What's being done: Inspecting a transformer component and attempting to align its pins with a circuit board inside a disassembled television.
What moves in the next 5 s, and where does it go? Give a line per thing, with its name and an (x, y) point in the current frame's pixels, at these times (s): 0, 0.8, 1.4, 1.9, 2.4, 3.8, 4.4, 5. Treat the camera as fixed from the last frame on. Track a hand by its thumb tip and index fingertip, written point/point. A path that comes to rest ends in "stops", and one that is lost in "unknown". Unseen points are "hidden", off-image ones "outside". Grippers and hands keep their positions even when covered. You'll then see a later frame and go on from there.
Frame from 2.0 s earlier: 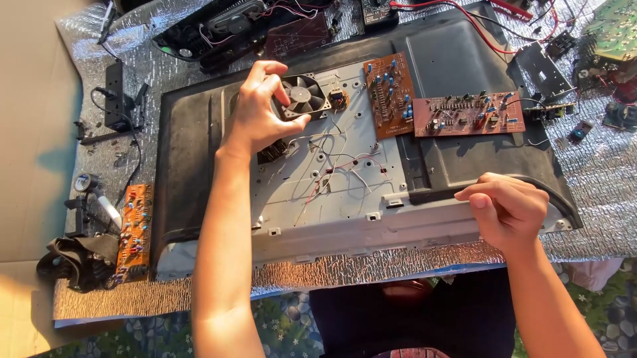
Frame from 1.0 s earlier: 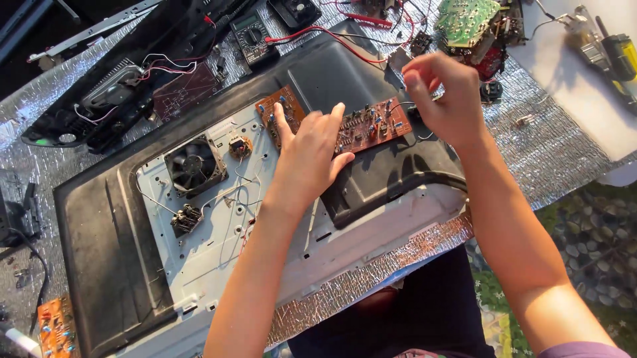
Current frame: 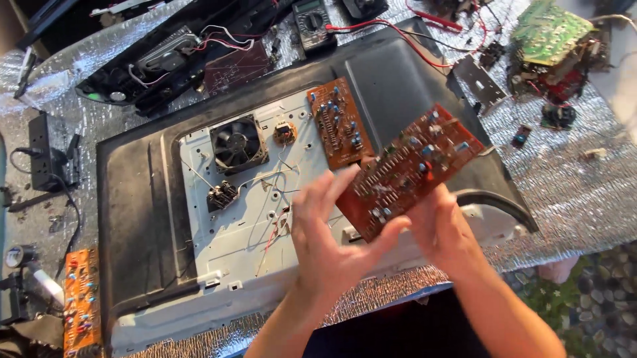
reddish-brown rectangular circuit board: (410, 172) outside outside outside (478, 201) (338, 146) stops
small power board with yellow transformer: (458, 232) outside hidden hidden hidden (341, 191) (340, 205) (352, 202)
left hand: (405, 224)/(336, 174) outside outside outside (323, 155)/(316, 165) (327, 219)/(308, 213) (303, 213)/(292, 183) (312, 215)/(298, 223)
right hand: (450, 201)/(395, 164) outside outside outside/(525, 330) (508, 193)/(432, 161) (336, 209)/(330, 159) (337, 198)/(319, 199) (334, 214)/(330, 197)

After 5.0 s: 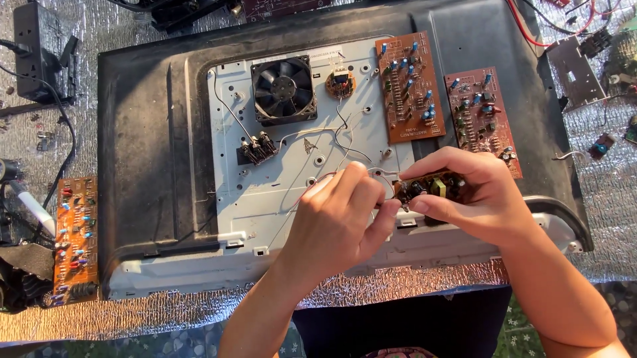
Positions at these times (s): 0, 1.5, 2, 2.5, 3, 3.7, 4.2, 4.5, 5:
small power board with yellow transformer: (430, 189) (362, 234) (431, 228) (501, 222) (574, 215) (464, 227) (459, 235) (480, 236) (471, 232)
left hand: (395, 198)/(372, 204) (345, 241)/(335, 249) unknown
right hand: (411, 200)/(406, 177) (352, 258)/(332, 227) unknown

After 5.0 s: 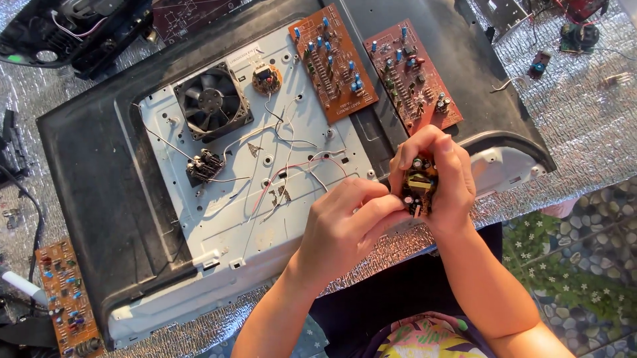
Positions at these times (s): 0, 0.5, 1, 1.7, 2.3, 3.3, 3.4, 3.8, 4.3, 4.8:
small power board with yellow transformer: (420, 185) (416, 189) (403, 193) (406, 184) (407, 183) (405, 181) (405, 183) (405, 183) (410, 183) (418, 182)
left hand: (405, 205)/(402, 204) (400, 210)/(389, 211) (382, 204)/(374, 213) (382, 201)/(375, 224) (376, 200)/(378, 217) (381, 204)/(377, 223) (387, 205)/(380, 217) (386, 201)/(380, 211) (392, 200)/(383, 206) (383, 199)/(387, 205)
right hand: (447, 136)/(403, 164) (442, 140)/(405, 168) (427, 158)/(395, 173) (428, 144)/(396, 171) (428, 141)/(399, 166) (422, 139)/(395, 166) (425, 136)/(393, 165) (429, 136)/(394, 164) (435, 141)/(397, 170) (443, 135)/(408, 162)

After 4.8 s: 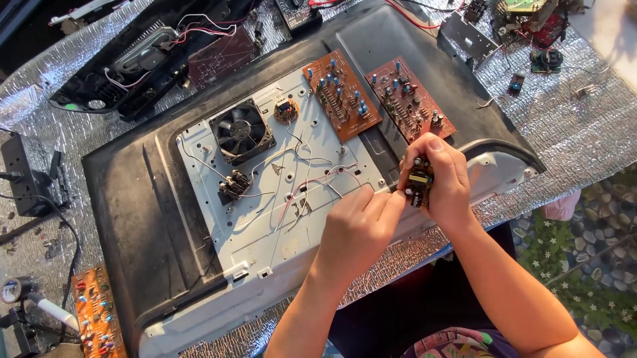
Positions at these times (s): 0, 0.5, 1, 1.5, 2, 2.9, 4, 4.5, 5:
small power board with yellow transformer: (418, 180) (413, 178) (417, 176) (417, 181) (436, 188) (428, 189) (417, 191) (434, 166) (427, 149)
left hand: (390, 196)/(394, 201) (398, 198)/(396, 205) (408, 202)/(402, 202) (402, 200)/(397, 202) (371, 205)/(371, 212) (409, 208)/(409, 207) (80, 326)/(63, 313) (409, 173)/(396, 164) (429, 175)/(411, 146)
right hand: (434, 138)/(408, 165) (419, 136)/(398, 164) (424, 137)/(406, 163) (426, 142)/(404, 168) (463, 148)/(426, 171) (457, 151)/(416, 170) (432, 155)/(410, 171) (465, 125)/(425, 135) (481, 117)/(417, 130)

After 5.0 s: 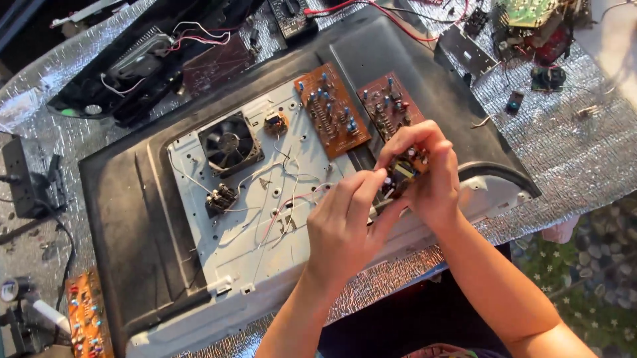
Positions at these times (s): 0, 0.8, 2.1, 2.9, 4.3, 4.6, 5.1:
small power board with yellow transformer: (402, 172) (386, 173) (349, 172) (347, 168) (395, 187) (393, 179) (393, 175)
left hand: (404, 197)/(385, 169) (367, 187)/(350, 174) (351, 196)/(326, 184) (355, 193)/(330, 181) (388, 210)/(385, 215) (377, 208)/(371, 221) (373, 203)/(372, 207)
right hand: (455, 144)/(396, 150) (395, 192)/(405, 157) (531, 156)/(397, 116) (554, 130)/(483, 82) (405, 211)/(391, 170) (411, 195)/(403, 159) (404, 190)/(401, 154)

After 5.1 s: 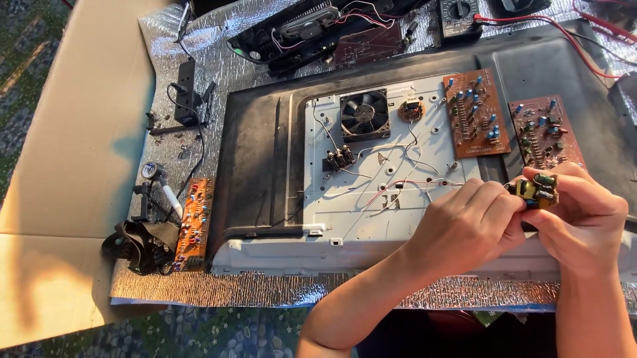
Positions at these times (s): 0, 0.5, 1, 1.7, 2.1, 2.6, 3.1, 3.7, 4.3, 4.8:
small power board with yellow transformer: (532, 191) (537, 190) (541, 190) (540, 191) (525, 193) (529, 196) (532, 183) (526, 191) (521, 192) (517, 191)
left hand: (512, 205)/(509, 208) (524, 214)/(521, 208) (512, 207)/(500, 207) (515, 209)/(509, 200) (500, 208)/(490, 200) (504, 212)/(502, 204) (518, 203)/(518, 200) (524, 201)/(533, 201) (522, 203)/(524, 204) (518, 203)/(517, 207)
right hand: (528, 214)/(540, 177) (519, 217)/(537, 176) (558, 222)/(583, 181) (555, 222)/(575, 179) (547, 225)/(561, 182) (543, 225)/(553, 183) (537, 190)/(530, 156) (555, 176)/(502, 172) (545, 183)/(496, 177) (536, 183)/(491, 177)

